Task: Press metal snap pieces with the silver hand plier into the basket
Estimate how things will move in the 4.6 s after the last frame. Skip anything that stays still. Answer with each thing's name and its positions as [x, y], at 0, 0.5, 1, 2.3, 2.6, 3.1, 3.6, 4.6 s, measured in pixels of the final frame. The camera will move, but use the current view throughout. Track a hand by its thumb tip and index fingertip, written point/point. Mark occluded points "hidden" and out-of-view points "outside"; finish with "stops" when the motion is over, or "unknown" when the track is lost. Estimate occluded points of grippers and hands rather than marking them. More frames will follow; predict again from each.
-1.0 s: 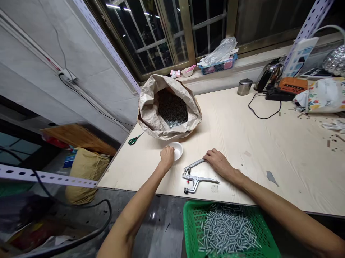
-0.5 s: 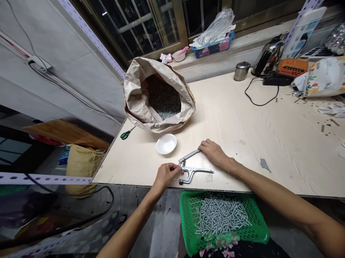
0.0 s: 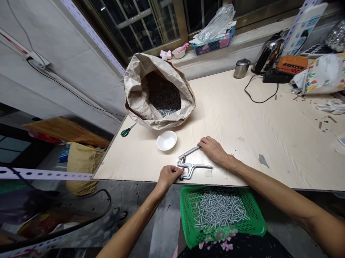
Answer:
silver hand plier: [190, 166] [191, 167] [190, 167] [198, 164] [201, 162] [189, 158] [190, 166] [190, 169]
left hand: [186, 170]/[181, 176] [185, 171]/[182, 175] [182, 172]/[183, 173] [198, 169]/[199, 154] [201, 167]/[202, 156] [201, 168]/[205, 162] [207, 178]/[209, 175] [209, 180]/[215, 170]
right hand: [201, 147]/[200, 148] [201, 167]/[202, 170] [201, 168]/[201, 171] [201, 170]/[196, 153] [205, 167]/[204, 159] [204, 165]/[207, 156] [207, 148]/[205, 151] [181, 163]/[183, 166]

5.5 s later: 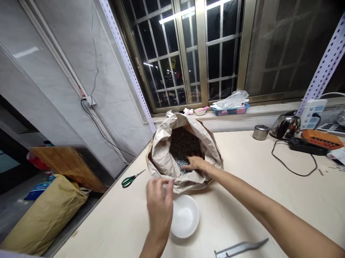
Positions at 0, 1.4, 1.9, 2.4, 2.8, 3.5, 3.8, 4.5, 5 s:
silver hand plier: [237, 252] [237, 252] [237, 252] [237, 252] [237, 252] [237, 252] [237, 252] [237, 252] outside
small white bowl: [184, 216] [188, 162] [189, 164] [192, 162] [191, 162] [192, 163] [191, 163] [196, 161] [191, 242]
left hand: [172, 180]/[170, 181] [182, 164]/[179, 158] [183, 165]/[182, 163] [188, 166]/[186, 162] [188, 166]/[187, 162] [187, 167]/[184, 162] [186, 167]/[183, 162] [189, 169]/[188, 160] [182, 257]/[180, 236]
right hand: [184, 167]/[184, 154] [180, 149]/[179, 149] [187, 157]/[184, 148] [185, 146]/[183, 143] [183, 150]/[184, 150] unknown

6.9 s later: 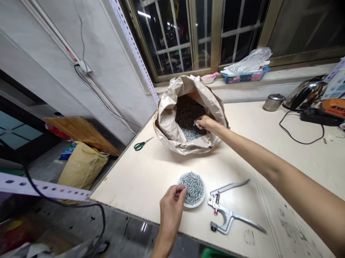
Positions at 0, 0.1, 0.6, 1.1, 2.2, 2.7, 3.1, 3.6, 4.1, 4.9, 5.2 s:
silver hand plier: [226, 211] [226, 211] [226, 211] [226, 211] [226, 211] [226, 209] [224, 212] [226, 214] [224, 217] [227, 219] [227, 219]
left hand: [186, 189]/[186, 191] [185, 188]/[183, 190] [178, 190]/[176, 190] [184, 187]/[182, 187] [182, 184]/[179, 182] [217, 217]/[219, 216] [219, 218]/[219, 220] [221, 222]/[219, 223] [223, 230]/[217, 232] [222, 229]/[216, 238] [220, 227]/[214, 237]
right hand: [191, 123]/[193, 125] [190, 124]/[192, 126] [187, 184]/[185, 185] [182, 188]/[182, 190] [190, 182]/[189, 181] [252, 224]/[254, 225] [255, 223]/[256, 232] [259, 226]/[257, 234] [254, 226]/[255, 234] [252, 232]/[235, 192] [254, 229]/[239, 199]

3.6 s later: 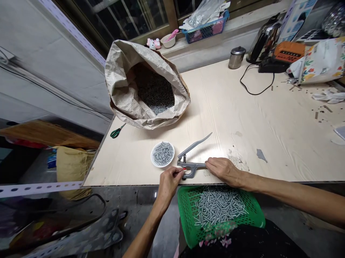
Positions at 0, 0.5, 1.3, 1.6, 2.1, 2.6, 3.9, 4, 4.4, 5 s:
silver hand plier: [192, 165] [191, 168] [193, 168] [193, 168] [202, 163] [200, 161] [195, 163] [194, 163] [188, 162] [193, 165]
left hand: [184, 171]/[184, 172] [186, 175]/[184, 178] [186, 174]/[184, 181] [186, 174]/[183, 181] [204, 168]/[204, 154] [202, 167]/[201, 157] [179, 175]/[181, 179] [187, 185]/[189, 189] [212, 177]/[208, 162] [155, 151]/[159, 147]
right hand: [210, 165]/[210, 170] [208, 166]/[209, 170] [206, 170]/[195, 148] [207, 168]/[197, 152] [210, 169]/[200, 152] [205, 168]/[205, 159] [204, 160]/[207, 162] [205, 160]/[208, 163] [200, 144]/[196, 145] [200, 148]/[195, 148]

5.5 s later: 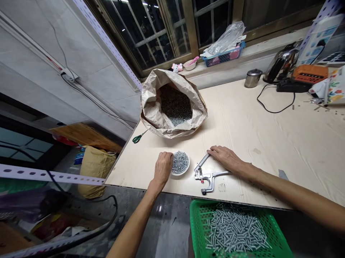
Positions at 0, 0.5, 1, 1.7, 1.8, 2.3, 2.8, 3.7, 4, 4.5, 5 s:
silver hand plier: [209, 176] [209, 178] [209, 178] [211, 176] [210, 176] [211, 176] [212, 177] [214, 180] [214, 179] [223, 176] [223, 173]
left hand: [172, 157]/[174, 157] [181, 155]/[181, 156] [177, 161]/[176, 162] [203, 182]/[200, 186] [204, 183]/[201, 187] [205, 184]/[203, 187] [208, 187]/[205, 189] [210, 189]/[205, 191] [208, 188]/[205, 191] [224, 186]/[225, 168] [225, 175]/[223, 173]
right hand: [217, 155]/[209, 155] [179, 152]/[179, 152] [176, 156]/[175, 159] [221, 173]/[224, 178] [221, 173]/[224, 179] [225, 175]/[226, 180] [226, 176]/[227, 182] [229, 187]/[216, 158] [229, 183]/[219, 164] [229, 182]/[219, 163] [226, 175]/[228, 174]

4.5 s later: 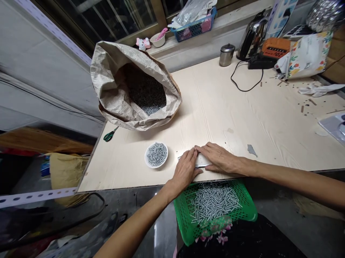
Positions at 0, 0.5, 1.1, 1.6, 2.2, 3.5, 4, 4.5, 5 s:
silver hand plier: [198, 161] [199, 158] [191, 166] [189, 164] [189, 165] [189, 167] [190, 167] stops
left hand: [201, 170]/[201, 153] [201, 160]/[200, 157] [186, 171]/[181, 179] [179, 181]/[182, 183] [149, 150]/[152, 155] [182, 174]/[181, 177] [185, 174]/[183, 177] unknown
right hand: [205, 165]/[195, 149] [202, 159]/[205, 158] [200, 164]/[199, 165] [198, 163]/[198, 165] [199, 162]/[198, 165] [202, 166]/[200, 167] [202, 165]/[202, 168] [200, 163]/[203, 166] [200, 174]/[195, 154]

